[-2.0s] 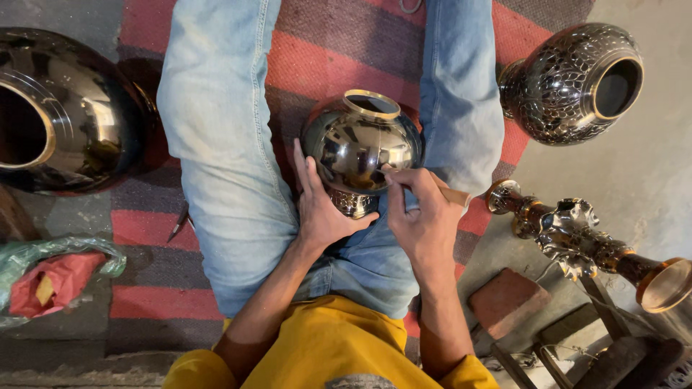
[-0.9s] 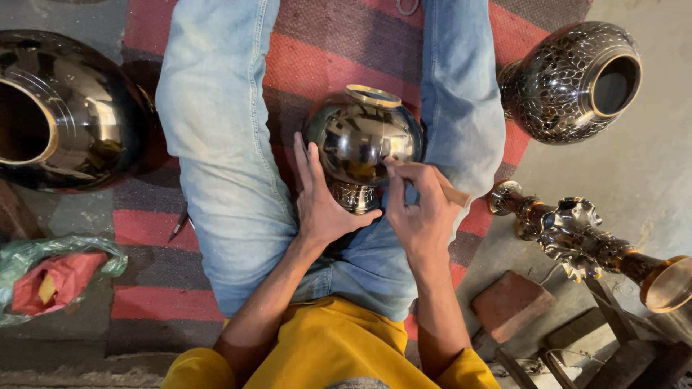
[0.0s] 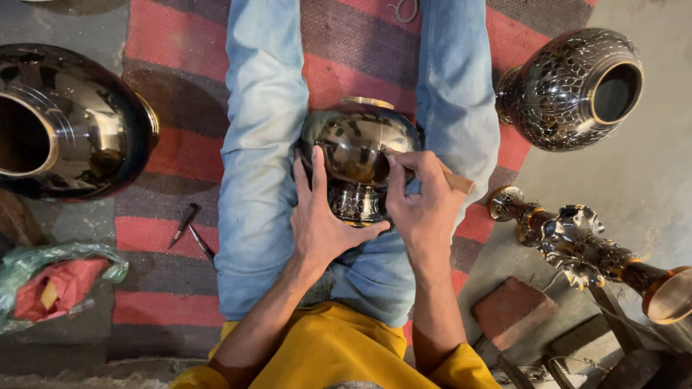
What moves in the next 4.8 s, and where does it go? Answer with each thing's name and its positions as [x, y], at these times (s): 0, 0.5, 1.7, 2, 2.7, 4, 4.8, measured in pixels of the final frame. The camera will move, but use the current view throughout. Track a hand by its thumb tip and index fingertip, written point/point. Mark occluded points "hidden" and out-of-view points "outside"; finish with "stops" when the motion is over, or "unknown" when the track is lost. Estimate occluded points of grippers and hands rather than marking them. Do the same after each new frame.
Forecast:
glossy black vase with brass rim: [360, 150] [361, 148] [363, 144] [363, 141] [366, 136] stops
wooden-handled engraving tool: [436, 172] [435, 173] [432, 184] [430, 184] [428, 190] [409, 197] [404, 204]
left hand: [385, 228]/[310, 144] [386, 225]/[313, 141] [386, 220]/[316, 134] [378, 216]/[319, 130] [357, 192]/[324, 123] [346, 193]/[326, 124] [346, 193]/[325, 123]
right hand: [396, 158]/[401, 160] [395, 157]/[401, 162] [392, 167]/[396, 169] [393, 166]/[395, 169] [391, 167]/[394, 172] [385, 177]/[385, 183] [381, 182]/[382, 186]

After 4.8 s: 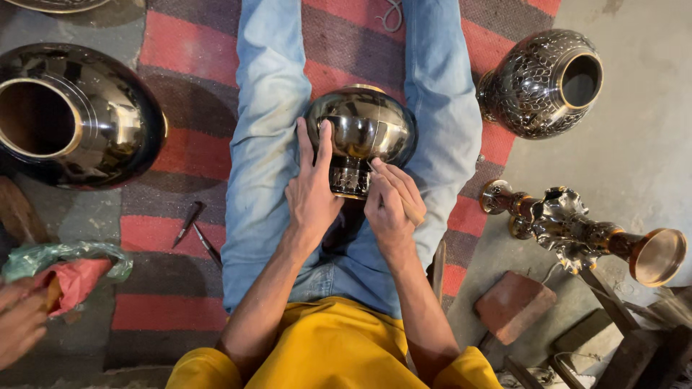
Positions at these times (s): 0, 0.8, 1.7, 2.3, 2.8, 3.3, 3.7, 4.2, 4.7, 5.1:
glossy black vase with brass rim: [360, 132] [358, 138] outside outside stops
glossy black vase with brass rim: [76, 117] [76, 117] [89, 113] [180, 180] [365, 163] [362, 138] [361, 146] [358, 172] stops
wooden-handled engraving tool: [400, 191] [420, 90] outside [353, 110] [417, 159] [428, 139] [430, 156] [434, 153] [415, 145] [412, 139]
left hand: [345, 189]/[323, 119] [349, 192]/[318, 123] [173, 150]/[82, 102] [226, 250]/[182, 197] [363, 195]/[359, 137] [388, 219]/[335, 155] [377, 208]/[298, 145] [372, 232]/[305, 174] [375, 231]/[304, 178] [378, 230]/[307, 177]
right hand: [377, 172]/[379, 174] [388, 80]/[409, 86] outside [293, 104]/[339, 103] [389, 136]/[413, 147] [407, 108]/[420, 127] [403, 135]/[422, 149] [398, 154]/[408, 147] [379, 144]/[386, 142] [377, 140]/[385, 137]

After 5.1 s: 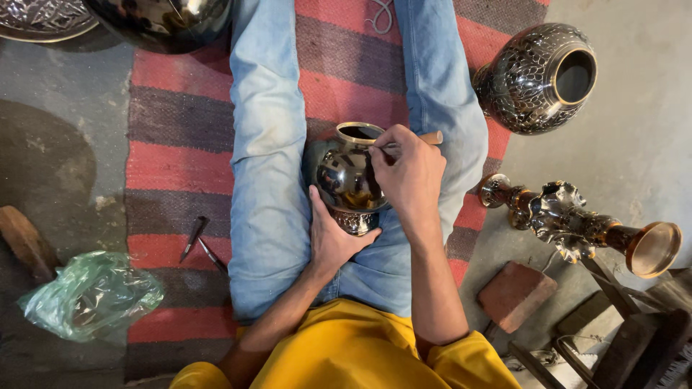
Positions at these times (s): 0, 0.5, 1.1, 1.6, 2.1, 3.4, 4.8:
wooden-handled engraving tool: [409, 144] [413, 143] [415, 151] [415, 160] [415, 168] [413, 184] [414, 186]
right hand: [373, 146]/[381, 144] [376, 148]/[384, 145] [381, 157]/[387, 153] [380, 163]/[387, 161] [379, 166]/[387, 164] [379, 182]/[383, 178] [379, 182]/[380, 177]

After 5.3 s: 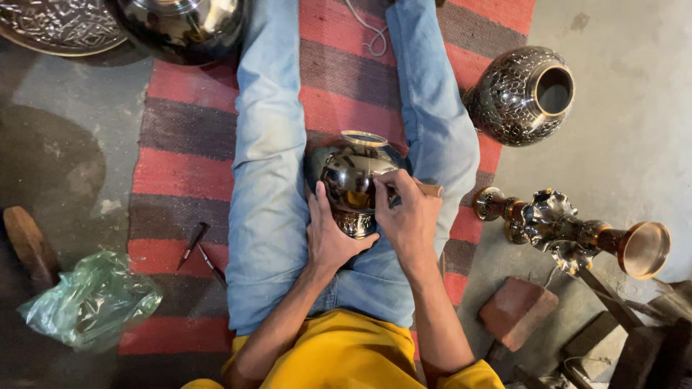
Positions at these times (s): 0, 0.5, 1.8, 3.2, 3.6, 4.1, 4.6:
glossy black vase with brass rim: [356, 179] [356, 179] [361, 166] [363, 157] stops
wooden-handled engraving tool: [413, 186] [413, 190] [419, 181] [419, 183] [418, 188] [416, 197] [411, 202]
left hand: [377, 237]/[315, 180] [375, 238]/[316, 181] [384, 228]/[319, 158] [383, 225]/[322, 149] [381, 225]/[323, 147] [387, 219]/[323, 145] [383, 216]/[324, 143]
right hand: [379, 181]/[383, 178] [379, 184]/[382, 180] [384, 174]/[388, 173] [385, 167]/[387, 169] [385, 172]/[386, 173] [382, 177]/[384, 175] [380, 180]/[380, 179]

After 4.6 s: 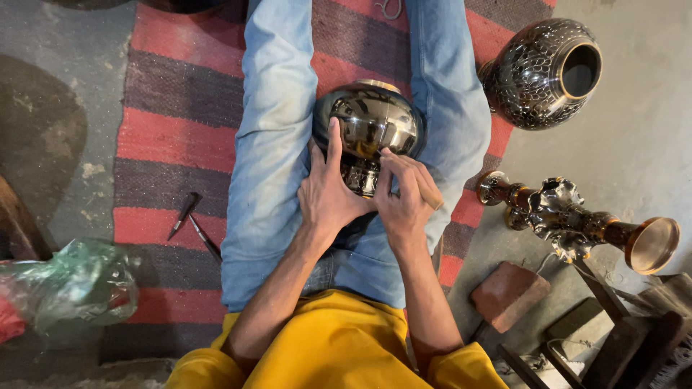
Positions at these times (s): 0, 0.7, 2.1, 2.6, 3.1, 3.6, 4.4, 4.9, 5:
glossy black vase with brass rim: [368, 129] [369, 128] [369, 126] [369, 127] [365, 131] [358, 146] [349, 165] [345, 169] [344, 170]
wooden-handled engraving tool: [417, 184] [415, 189] [405, 199] [404, 199] [439, 136] [416, 92] [473, 212] [459, 189] [459, 189]
left hand: [386, 195]/[327, 114] [371, 186]/[330, 113] [370, 181]/[331, 109] [369, 180]/[333, 112] [371, 204]/[325, 120] [376, 211]/[308, 135] [312, 203]/[278, 117] [338, 231]/[324, 157] [345, 238]/[325, 167]
right hand: [385, 158]/[387, 158] [385, 161]/[387, 161] [380, 170]/[382, 170] [378, 168]/[382, 172] [420, 114]/[432, 125] [378, 90]/[404, 104] [449, 192]/[455, 206] [448, 148]/[463, 157] [449, 145]/[461, 147]

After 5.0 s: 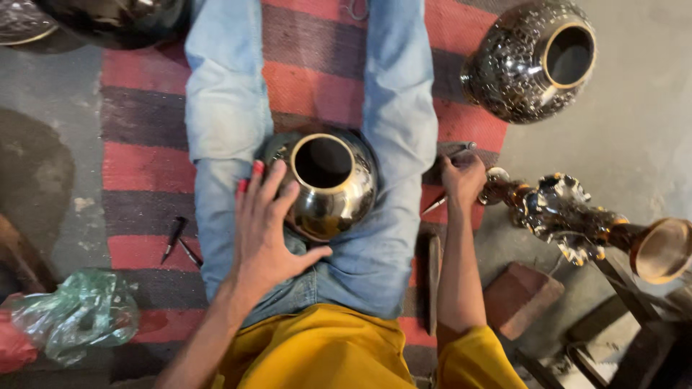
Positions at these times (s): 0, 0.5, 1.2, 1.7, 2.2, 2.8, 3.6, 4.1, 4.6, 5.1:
large metal divider compass: [454, 150] [447, 186] [408, 186] [408, 191] [389, 197] [360, 214] [422, 186] [409, 127] [403, 196] [400, 200]
left hand: [329, 252]/[294, 186] [306, 250]/[268, 186] [340, 233]/[290, 161] [343, 238]/[299, 166] [329, 225]/[300, 165] [326, 216]/[304, 164] [287, 235]/[302, 136] [324, 253]/[290, 197] [339, 255]/[294, 172] [340, 255]/[297, 172]
right hand: [441, 143]/[455, 145] [445, 188]/[456, 181] [407, 193]/[424, 180] [406, 201]/[437, 178] [391, 199]/[391, 191] [390, 211]/[376, 198] [421, 190]/[440, 180] [415, 131]/[426, 120] [404, 204]/[429, 183] [403, 207]/[425, 190]

